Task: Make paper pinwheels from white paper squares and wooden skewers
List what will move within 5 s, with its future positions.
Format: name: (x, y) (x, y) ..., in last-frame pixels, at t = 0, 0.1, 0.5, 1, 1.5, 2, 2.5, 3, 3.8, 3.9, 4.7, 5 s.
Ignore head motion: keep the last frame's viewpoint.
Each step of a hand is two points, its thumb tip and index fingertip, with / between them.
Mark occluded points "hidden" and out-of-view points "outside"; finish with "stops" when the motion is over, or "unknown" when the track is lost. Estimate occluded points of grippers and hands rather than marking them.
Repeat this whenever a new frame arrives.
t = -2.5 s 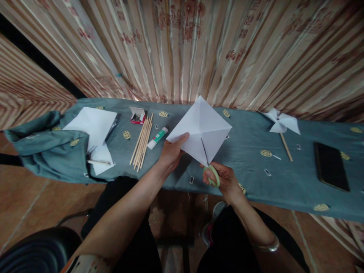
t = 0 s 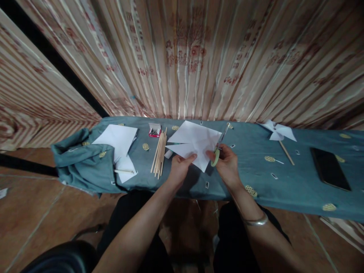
creased white paper square: (194, 143) (194, 142) (175, 132) (181, 130) (187, 132) (188, 134) (187, 134) (187, 134) (186, 134) (186, 134) (190, 135) (190, 135)
scissors with light green handles: (219, 146) (218, 147) (200, 171) (196, 176) (198, 174) (199, 173) (199, 173) (199, 174) (198, 173) (198, 173) (200, 171) (201, 171)
left hand: (200, 154)/(195, 151) (199, 154)/(194, 149) (182, 144)/(176, 140) (186, 143)/(181, 139) (191, 145)/(187, 142) (192, 146)/(187, 142) (192, 147)/(186, 139) (191, 146)/(185, 140) (191, 145)/(186, 142) (191, 145)/(186, 143) (191, 147)/(188, 147) (191, 147)/(188, 147)
right hand: (205, 152)/(212, 148) (205, 153)/(211, 149) (193, 175)/(190, 172) (189, 184)/(187, 180) (191, 182)/(189, 180) (192, 181)/(190, 178) (192, 181)/(189, 178) (193, 181)/(190, 178) (192, 180)/(190, 177) (191, 180)/(190, 177) (193, 178)/(192, 175) (193, 178)/(193, 175)

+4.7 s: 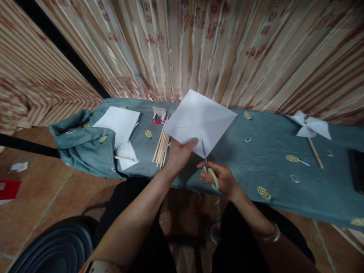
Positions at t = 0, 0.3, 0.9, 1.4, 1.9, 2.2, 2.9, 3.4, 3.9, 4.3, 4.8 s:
creased white paper square: (198, 124) (199, 124) (202, 125) (202, 126) (202, 126) (204, 128) (205, 130) (205, 131) (205, 131) (204, 132) (193, 125)
scissors with light green handles: (207, 166) (208, 166) (208, 165) (209, 165) (209, 164) (211, 164) (212, 164) (213, 163) (213, 163) (213, 163) (221, 167)
left hand: (199, 138)/(195, 138) (199, 138)/(196, 138) (201, 140)/(198, 139) (202, 141)/(199, 143) (203, 142)/(199, 143) (205, 144)/(200, 143) (205, 146)/(200, 142) (207, 147)/(201, 143) (206, 147)/(202, 144) (207, 147)/(201, 143) (196, 136)/(190, 133)
right hand: (198, 173)/(197, 169) (198, 173)/(198, 169) (199, 173)/(198, 168) (199, 172)/(199, 167) (199, 172)/(200, 167) (200, 172)/(201, 167) (200, 169)/(202, 167) (201, 168)/(206, 171) (201, 168)/(208, 174) (201, 168)/(206, 173) (214, 177)/(213, 172)

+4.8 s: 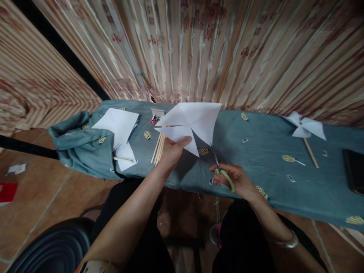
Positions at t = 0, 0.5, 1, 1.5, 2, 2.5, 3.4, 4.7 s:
creased white paper square: (190, 126) (214, 146) (218, 159) (211, 142) (193, 125) (196, 126) stops
scissors with light green handles: (218, 167) (259, 148) (250, 147) (242, 147) (220, 170) (214, 170) stops
left hand: (194, 137)/(188, 134) (205, 160)/(205, 153) (209, 164)/(209, 163) (213, 148)/(209, 142) (190, 129)/(189, 125) (190, 130)/(191, 127) stops
right hand: (211, 176)/(211, 172) (259, 144)/(242, 146) (236, 154)/(237, 150) (229, 147)/(232, 148) (215, 176)/(208, 175) (208, 181)/(206, 179) (207, 180)/(206, 179) (206, 178)/(205, 176)

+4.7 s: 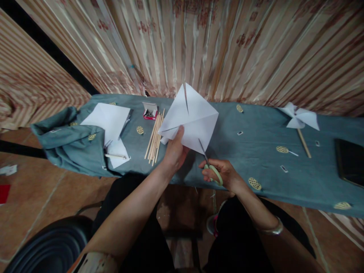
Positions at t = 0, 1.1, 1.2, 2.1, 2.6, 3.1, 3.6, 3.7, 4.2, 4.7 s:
creased white paper square: (189, 121) (192, 124) (191, 124) (194, 126) (193, 126) (191, 126) (197, 129) stops
left hand: (182, 126)/(183, 122) (186, 128)/(186, 127) (186, 128)/(185, 127) (188, 130)/(188, 129) (188, 129)/(188, 129) (186, 129)/(187, 129) (192, 131)/(192, 134) stops

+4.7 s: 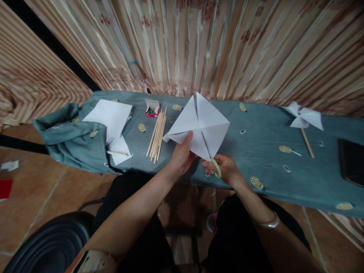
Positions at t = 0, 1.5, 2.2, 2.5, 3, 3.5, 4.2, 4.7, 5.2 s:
creased white paper square: (200, 127) (195, 136) (207, 143) (203, 140) (189, 123) stops
scissors with light green handles: (210, 159) (248, 142) (238, 144) (231, 142) (218, 155) (209, 161) stops
left hand: (196, 129)/(195, 133) (189, 137)/(189, 135) (185, 128)/(200, 135) (206, 141)/(203, 135) (192, 132)/(184, 121) (192, 131)/(185, 120) (192, 132)/(185, 121) (192, 132)/(184, 120) (191, 132)/(183, 119)
right hand: (200, 164)/(204, 167) (230, 149)/(233, 144) (222, 148)/(226, 144) (216, 146)/(221, 143) (211, 158)/(206, 158) (202, 170)/(201, 169) (202, 169)/(200, 170) (201, 170)/(202, 171) (200, 172)/(202, 169)

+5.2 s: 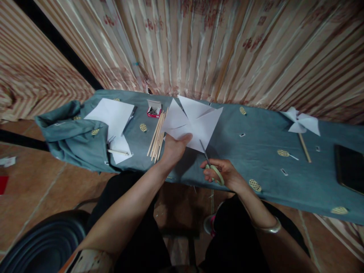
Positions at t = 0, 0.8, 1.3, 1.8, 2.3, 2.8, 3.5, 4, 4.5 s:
creased white paper square: (191, 124) (193, 125) (195, 126) (195, 126) (197, 128) (198, 129) stops
left hand: (192, 133)/(185, 120) (194, 136)/(188, 124) (195, 137)/(189, 127) (197, 139)/(191, 133) (198, 141)/(193, 135) (199, 143)/(194, 137) stops

